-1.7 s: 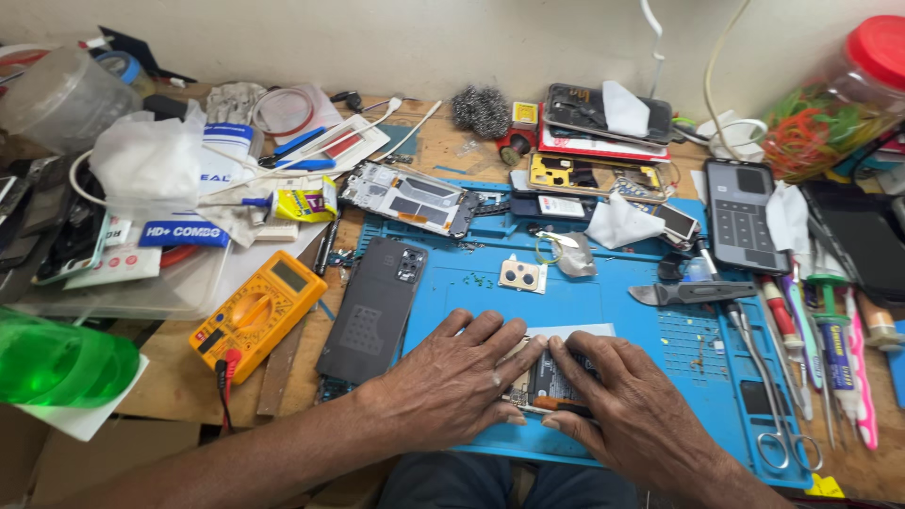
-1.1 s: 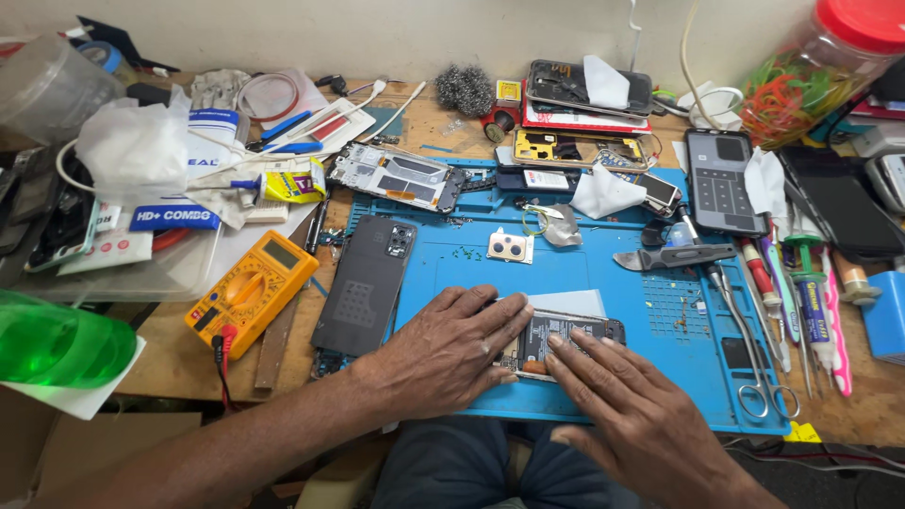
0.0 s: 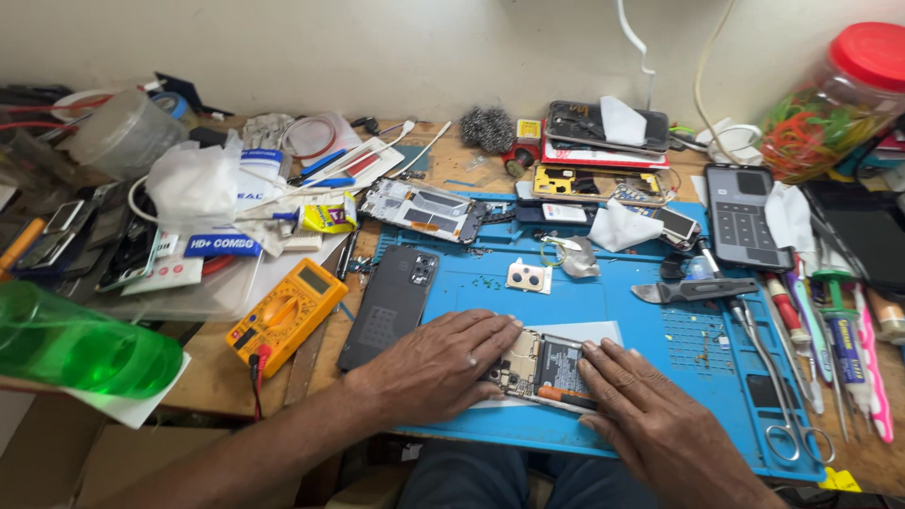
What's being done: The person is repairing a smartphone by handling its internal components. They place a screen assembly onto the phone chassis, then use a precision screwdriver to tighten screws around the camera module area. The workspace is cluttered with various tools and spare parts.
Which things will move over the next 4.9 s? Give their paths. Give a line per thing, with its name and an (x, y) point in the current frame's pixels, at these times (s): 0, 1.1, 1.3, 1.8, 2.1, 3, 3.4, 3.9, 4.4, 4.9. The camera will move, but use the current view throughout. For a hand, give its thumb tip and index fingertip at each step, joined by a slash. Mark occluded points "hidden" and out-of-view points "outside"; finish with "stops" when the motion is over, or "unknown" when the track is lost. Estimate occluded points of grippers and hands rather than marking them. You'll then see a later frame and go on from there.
smartphone with black screen and exposed battery: (549, 370) (569, 346) (571, 336) (588, 342) (587, 339) (583, 333) (584, 332) (581, 333) stops
left hand: (497, 399)/(513, 324) (541, 306)/(552, 294) (551, 301)/(559, 282) (588, 285)/(589, 277) (580, 285)/(582, 279) (584, 285)/(584, 275) (586, 282)/(584, 272) (582, 283)/(583, 274) (585, 288)/(581, 277) (588, 295)/(578, 273)
right hand: (587, 423)/(585, 361) (596, 375)/(592, 340) (593, 362)/(591, 340) (627, 327)/(609, 328) (619, 328)/(603, 325) (614, 330)/(601, 330) stops

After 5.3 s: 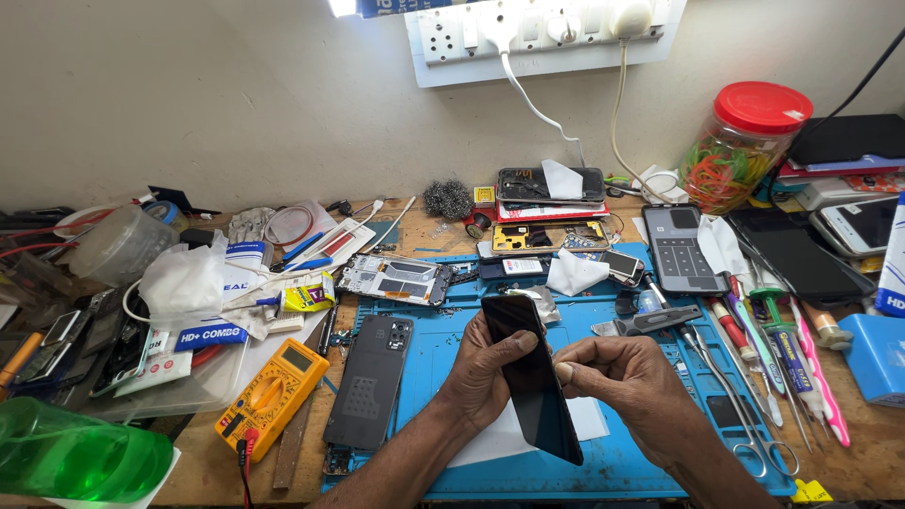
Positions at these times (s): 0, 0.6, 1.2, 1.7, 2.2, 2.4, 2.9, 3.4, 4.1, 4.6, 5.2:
smartphone with black screen and exposed battery: (532, 379) (529, 379) (529, 381) (529, 360) (551, 352) (552, 355) (543, 356) (551, 351) (524, 415) (513, 417) (513, 417)
left hand: (531, 340)/(524, 322) (532, 341)/(525, 324) (533, 341)/(527, 324) (518, 309)/(530, 305) (538, 366)/(538, 357) (535, 364)/(536, 363) (527, 356)/(534, 363) (523, 331)/(531, 321) (467, 431)/(470, 405) (467, 429)/(472, 413) (470, 406)/(471, 390)
right hand: (566, 373)/(559, 374) (567, 373)/(560, 374) (571, 374)/(562, 374) (575, 385)/(566, 366) (576, 384)/(563, 364) (576, 386)/(565, 365) (576, 382)/(563, 367) (583, 376)/(581, 369) (547, 440)/(541, 412) (547, 255)/(551, 245) (560, 278)/(558, 265)

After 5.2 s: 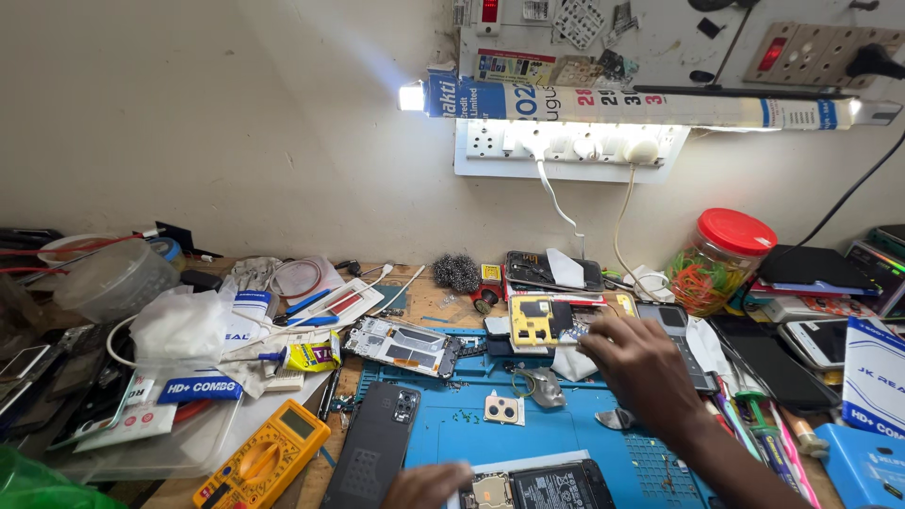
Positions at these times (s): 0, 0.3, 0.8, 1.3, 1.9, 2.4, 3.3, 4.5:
smartphone with black screen and exposed battery: (534, 491) (534, 491) (534, 491) (534, 491) (534, 491) (534, 491) (546, 460) (537, 456)
yellow phone mid-frame: (571, 320) (597, 387) (608, 447) (633, 439) (633, 458) (554, 485) (543, 452) (534, 448)
left hand: (471, 479)/(471, 460) (516, 388)/(512, 373) (532, 426)/(531, 416) (457, 467)/(450, 406) outside/(463, 476) (441, 505)/(433, 443) (472, 503)/(439, 444) (486, 492)/(493, 401)
right hand: (586, 355)/(584, 343) (623, 441)/(607, 415) (617, 504)/(630, 419) (663, 498)/(651, 392) outside/(645, 409) outside/(557, 441) (572, 503)/(545, 402) (548, 508)/(538, 466)

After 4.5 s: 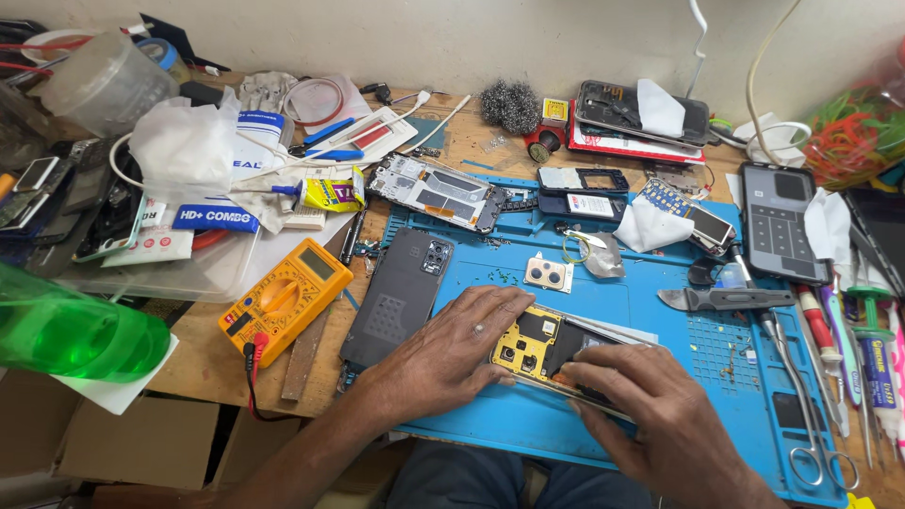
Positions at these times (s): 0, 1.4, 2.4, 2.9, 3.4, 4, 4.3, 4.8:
smartphone with black screen and exposed battery: (573, 362) (562, 345) (561, 356) (573, 370) (571, 347) stops
left hand: (507, 386)/(526, 294) (506, 383)/(521, 292) (507, 389)/(531, 307) (509, 388)/(529, 324) (511, 385)/(538, 347) stops
right hand: (575, 411)/(571, 369) (574, 384)/(563, 349) (579, 358)/(567, 317) (556, 341)/(538, 330) (581, 371)/(563, 349) (566, 408)/(558, 366) (563, 411)/(553, 368) (563, 418)/(553, 374)

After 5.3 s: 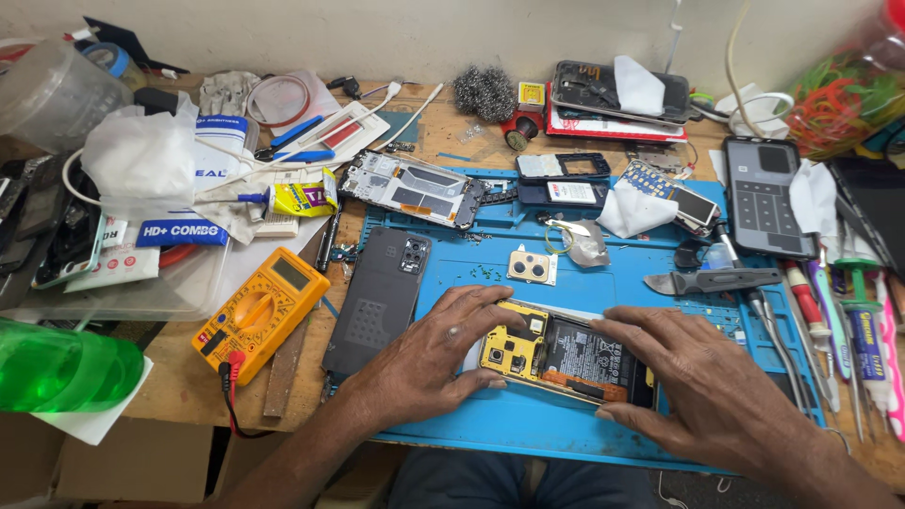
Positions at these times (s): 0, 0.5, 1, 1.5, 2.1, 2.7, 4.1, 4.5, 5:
smartphone with black screen and exposed battery: (566, 355) (617, 365) (692, 371) (770, 378) (621, 341) (600, 382) (614, 334) (586, 291) (592, 291)
yellow phone mid-frame: (568, 355) (615, 361) (692, 366) (772, 372) (620, 338) (601, 379) (615, 330) (587, 288) (593, 288)
left hand: (500, 392)/(521, 327) (618, 393)/(599, 311) (781, 392)/(748, 339) (730, 410)/(709, 331) (602, 364)/(597, 294) (554, 344)/(571, 316) (572, 306)/(599, 304) (554, 320)/(572, 314) (568, 369)/(578, 364)
right hand: (607, 408)/(595, 318) (671, 438)/(653, 327) (653, 331)/(638, 306) (793, 486)/(856, 377) (627, 405)/(664, 313) (634, 298)/(617, 300) (668, 286)/(650, 283) (616, 384)/(600, 369) (617, 391)/(628, 330)

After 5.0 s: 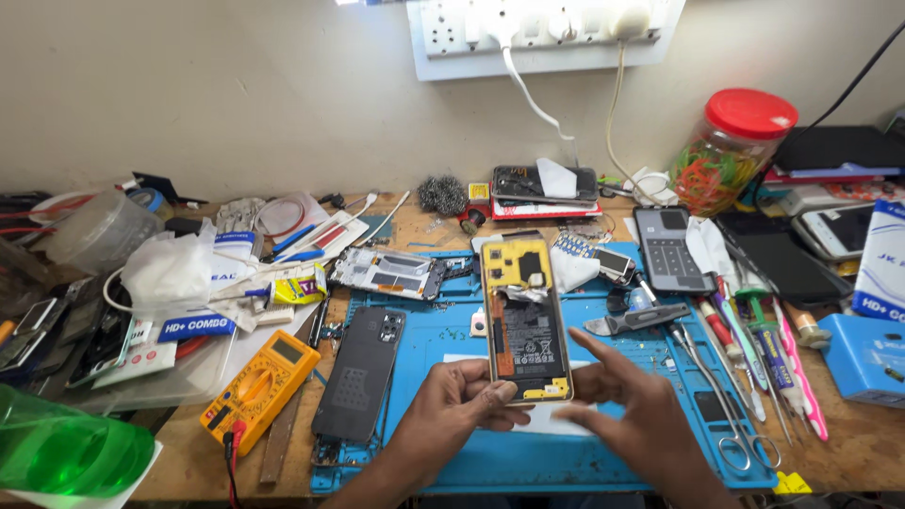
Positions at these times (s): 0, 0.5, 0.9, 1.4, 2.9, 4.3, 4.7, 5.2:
smartphone with black screen and exposed battery: (526, 320) (566, 381) (545, 367) (515, 371) (532, 363) (525, 378) (525, 378) (518, 373)
yellow phone mid-frame: (526, 317) (566, 382) (545, 361) (515, 358) (533, 344) (525, 367) stops
left hand: (513, 386)/(526, 385) (520, 403)/(513, 370) (521, 369)/(524, 350) (480, 369)/(480, 337) (484, 364)/(486, 347) (495, 378)/(494, 348) (507, 375)/(516, 362) (482, 370)/(485, 360)
right hand: (563, 406)/(566, 352) (596, 401)/(589, 366) (577, 378)/(573, 347) (559, 376)/(551, 346) (592, 375)/(591, 346) (569, 391)/(560, 359) (552, 389)/(543, 363) (559, 390)/(555, 362)

